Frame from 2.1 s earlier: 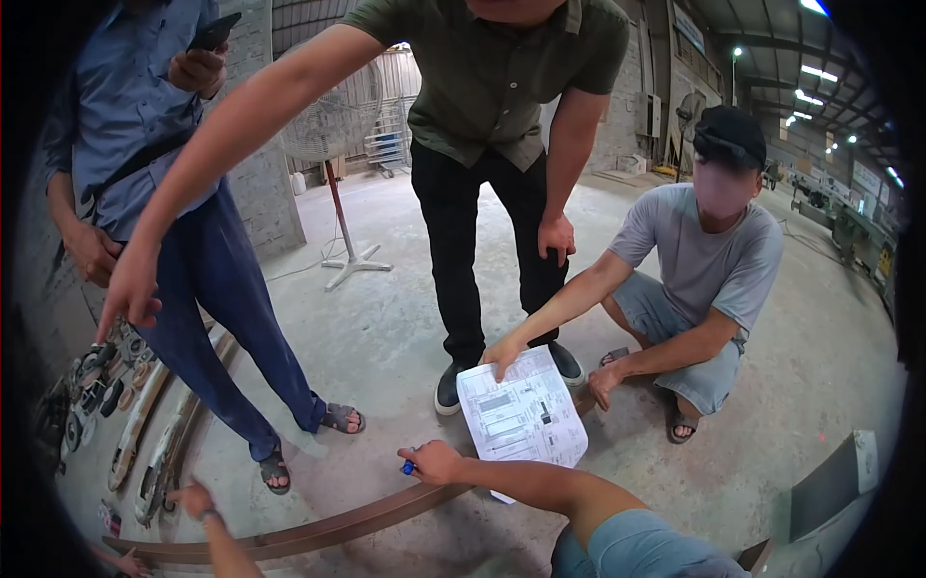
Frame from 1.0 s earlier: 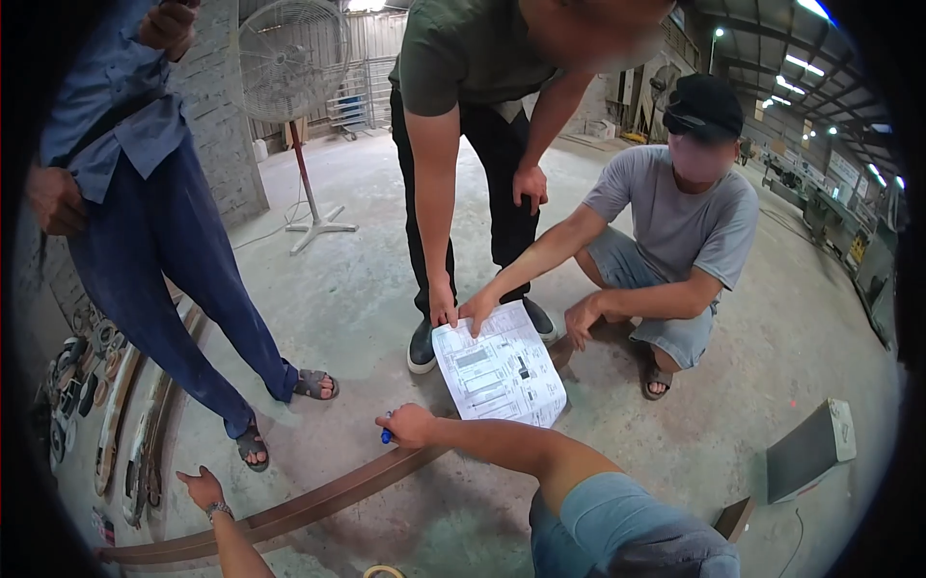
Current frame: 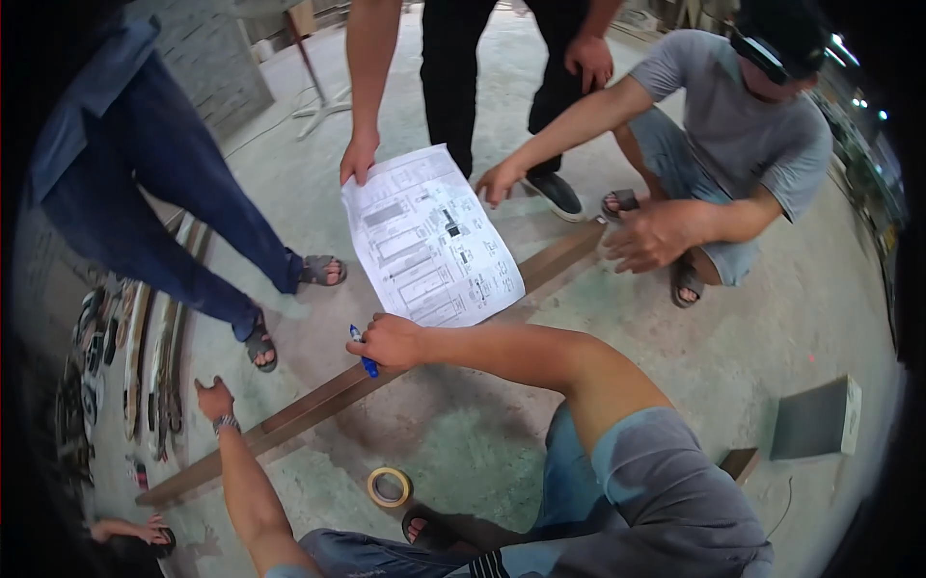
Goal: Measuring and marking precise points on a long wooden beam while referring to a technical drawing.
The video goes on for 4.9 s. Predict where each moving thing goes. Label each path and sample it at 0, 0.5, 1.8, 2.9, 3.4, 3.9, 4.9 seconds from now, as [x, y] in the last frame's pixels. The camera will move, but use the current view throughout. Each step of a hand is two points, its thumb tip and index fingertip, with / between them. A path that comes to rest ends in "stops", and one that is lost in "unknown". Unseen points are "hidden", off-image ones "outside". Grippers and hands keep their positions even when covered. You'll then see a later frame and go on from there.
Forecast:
blue marker pen: [363, 353] [370, 370] [400, 337] [394, 343] stops
left hand: [214, 378]/[194, 381] [220, 379]/[199, 381] [272, 376]/[272, 391] [362, 377]/[343, 379] [362, 376]/[343, 379] [360, 377]/[342, 378] [338, 374]/[333, 374]
right hand: [379, 362]/[368, 347] [384, 376]/[365, 366] [416, 346]/[394, 336] [408, 353]/[394, 341] stops

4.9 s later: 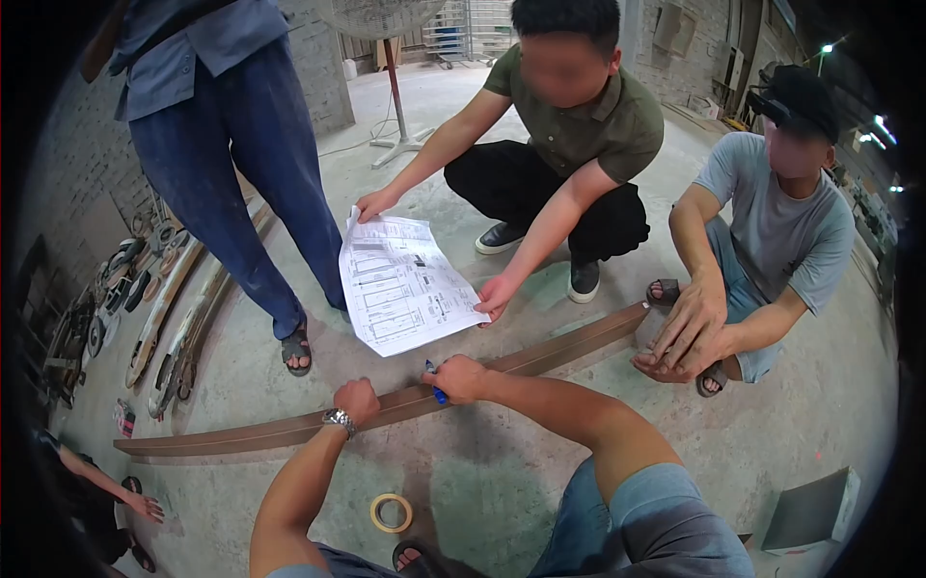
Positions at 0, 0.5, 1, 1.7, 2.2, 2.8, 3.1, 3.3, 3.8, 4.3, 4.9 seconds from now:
blue marker pen: [435, 383] [436, 388] [432, 389] [352, 436] [371, 500] [351, 510] [355, 511] [354, 510] [350, 506] [341, 493] [351, 486]
left hand: [370, 396]/[365, 395] [363, 319]/[357, 330] [507, 484]/[529, 458] [540, 425]/[535, 380] [396, 502]/[379, 488] [374, 503]/[349, 483] [376, 498]/[359, 481] [376, 499]/[360, 482] [371, 494]/[355, 481] [358, 485]/[346, 481] [367, 483]/[359, 480]
right hand: [448, 394]/[433, 380] [446, 398]/[436, 385] [441, 399]/[431, 387] [375, 445]/[356, 432] [389, 508]/[373, 498] [380, 512]/[378, 507] [383, 513]/[381, 509] [382, 511]/[376, 507] [378, 505]/[363, 498] [384, 489]/[349, 475] [386, 393]/[403, 391]

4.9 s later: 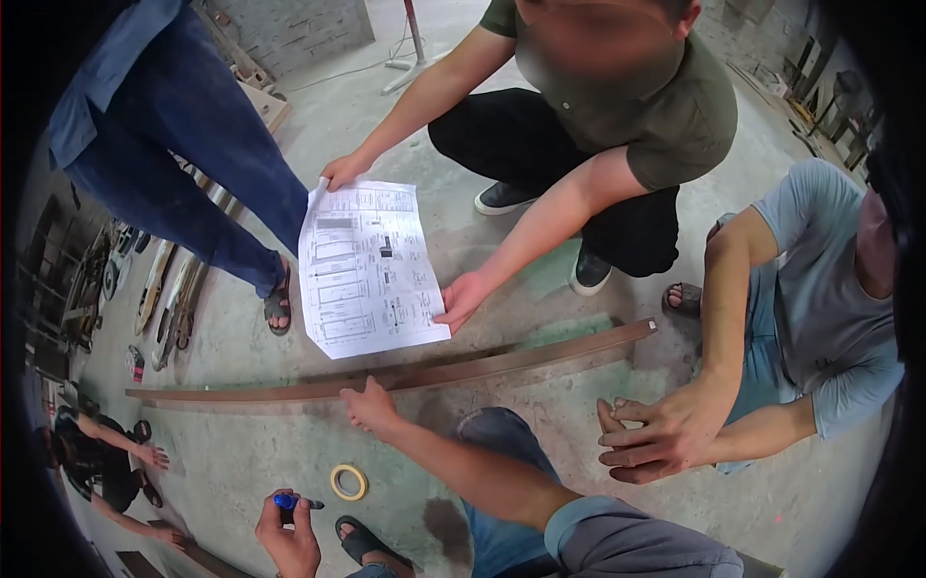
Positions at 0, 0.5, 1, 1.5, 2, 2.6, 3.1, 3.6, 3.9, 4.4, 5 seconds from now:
blue marker pen: [285, 504] [291, 506] [247, 311] [302, 288] [256, 390] [433, 466] [306, 455] outside outside outside outside
technical drawing sheet: [370, 269] [370, 269] [365, 268] [375, 270] [336, 330] [375, 388] [352, 387] [281, 567] [295, 558] [331, 560] [378, 543]
left hand: [299, 503]/[292, 498] [306, 506]/[297, 499] [263, 313]/[256, 320] [319, 261]/[307, 282] [269, 362]/[268, 371] [433, 455]/[437, 467] [321, 436]/[320, 441] outside [283, 575]/outside [286, 573]/[282, 575] outside
right hand: [341, 390]/[365, 379] [331, 401]/[352, 378] [386, 321]/[391, 331] [415, 331]/[416, 329] [429, 316]/[423, 306] [338, 311]/[336, 311] [309, 338]/[307, 340] [256, 487]/[257, 486] [271, 489]/[267, 483] [298, 490]/[294, 487] [342, 492]/[340, 492]

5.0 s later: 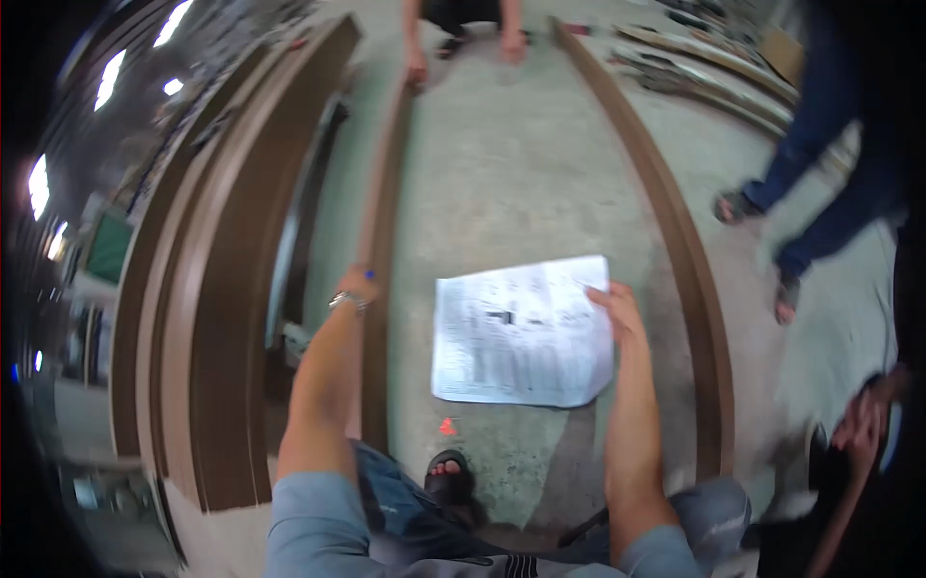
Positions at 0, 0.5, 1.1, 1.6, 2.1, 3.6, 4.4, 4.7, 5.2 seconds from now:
blue marker pen: [369, 275] [372, 281] [541, 270] [547, 261] [545, 256] [554, 251] [572, 259] [574, 259] [566, 255]
technical drawing sheet: [521, 334] [533, 336] [547, 342] [554, 344] [554, 339] [559, 337] stops
left hand: [369, 286]/[360, 279] [366, 288]/[356, 275] [552, 287]/[547, 269] [556, 278]/[565, 272] [551, 273]/[566, 259] [559, 271]/[570, 253] [577, 280]/[588, 266] [579, 280]/[590, 265] [564, 274]/[581, 260]
right hand: [585, 293]/[581, 288] [592, 296]/[586, 290] [596, 294]/[588, 286] [685, 272]/[718, 267] [671, 285]/[694, 281] [576, 302]/[607, 270] [587, 317]/[612, 277] [586, 318]/[610, 277] [577, 314]/[598, 279]

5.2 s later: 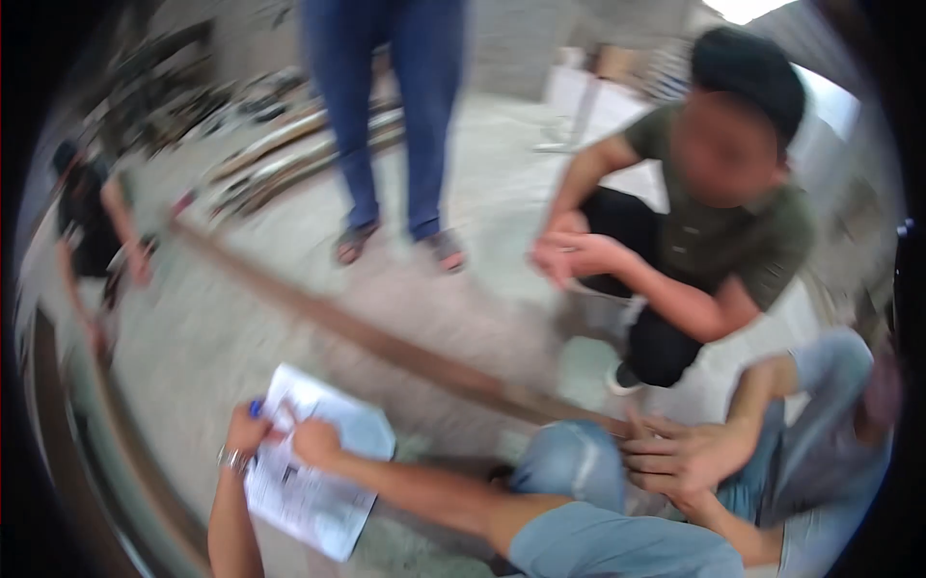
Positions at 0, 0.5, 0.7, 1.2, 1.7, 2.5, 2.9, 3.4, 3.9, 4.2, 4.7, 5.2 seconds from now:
blue marker pen: [255, 412] [252, 414] [252, 413] [252, 414] [255, 413] [251, 500] [265, 504] [265, 517] [266, 525] [265, 526] [268, 521] [265, 518]
technical drawing sheet: [315, 462] [319, 465] [320, 465] [319, 468] [301, 480] [312, 507] [327, 514] [325, 522] [325, 533] stops
roll of yellow masking tape: hidden hidden hidden hidden hidden [305, 415] [305, 415] [305, 415] [305, 415] [309, 415] [319, 398] [307, 393]
left hand: [266, 425]/[269, 404] [267, 423]/[266, 402] [268, 422]/[267, 401] [266, 425]/[266, 406] [272, 427]/[272, 407] [270, 505]/[271, 507] [277, 517]/[277, 520] [270, 528]/[271, 537] stops
right hand: [302, 440]/[290, 405] [297, 439]/[292, 397] [290, 440]/[285, 399] [291, 441]/[282, 400] [302, 410]/[300, 374] [347, 431]/[346, 427] [361, 449]/[363, 444] [352, 456]/[352, 449] [341, 438]/[334, 421] [332, 431]/[322, 415] [336, 417]/[333, 405] [323, 416]/[321, 401]

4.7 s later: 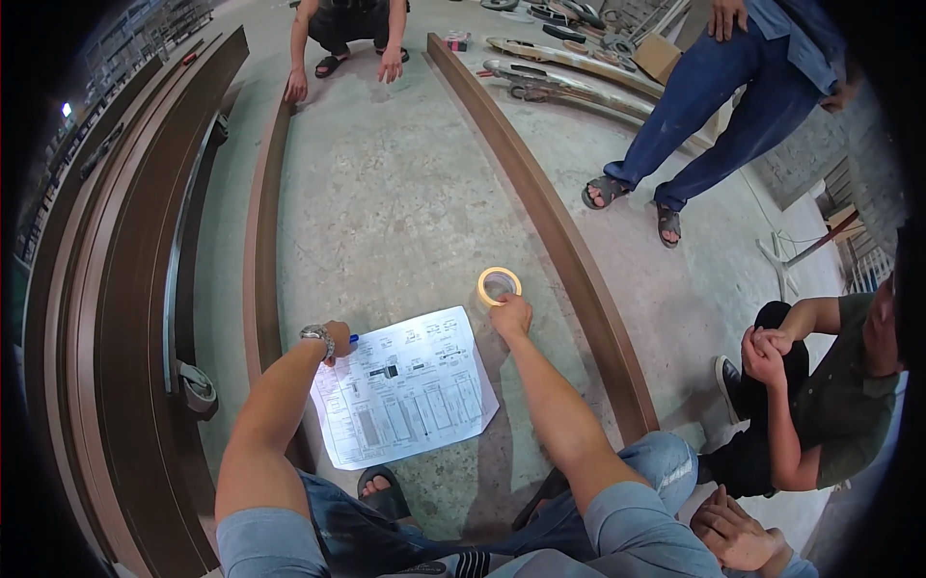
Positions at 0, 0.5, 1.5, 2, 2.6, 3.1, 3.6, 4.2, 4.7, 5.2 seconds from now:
blue marker pen: [352, 340] [351, 336] [394, 294] [395, 310] [361, 296] [358, 279] [359, 280] [357, 276] stops
roll of yellow masking tape: [499, 286] [496, 274] [435, 303] [449, 336] stops
left hand: [354, 347]/[336, 354] [346, 349]/[335, 354] [409, 302]/[403, 304] [394, 320]/[387, 314] [362, 307]/[360, 298] [359, 293]/[355, 288] [362, 290]/[358, 283] [359, 290]/[355, 280] stops
right hand: [495, 310]/[499, 299] [488, 301]/[496, 289] [439, 325]/[439, 314] [450, 353]/[449, 346] [619, 235]/[613, 252] [608, 251]/[599, 268] [599, 250]/[595, 267] [591, 246]/[592, 263] [588, 250]/[591, 265] [588, 250]/[595, 258]

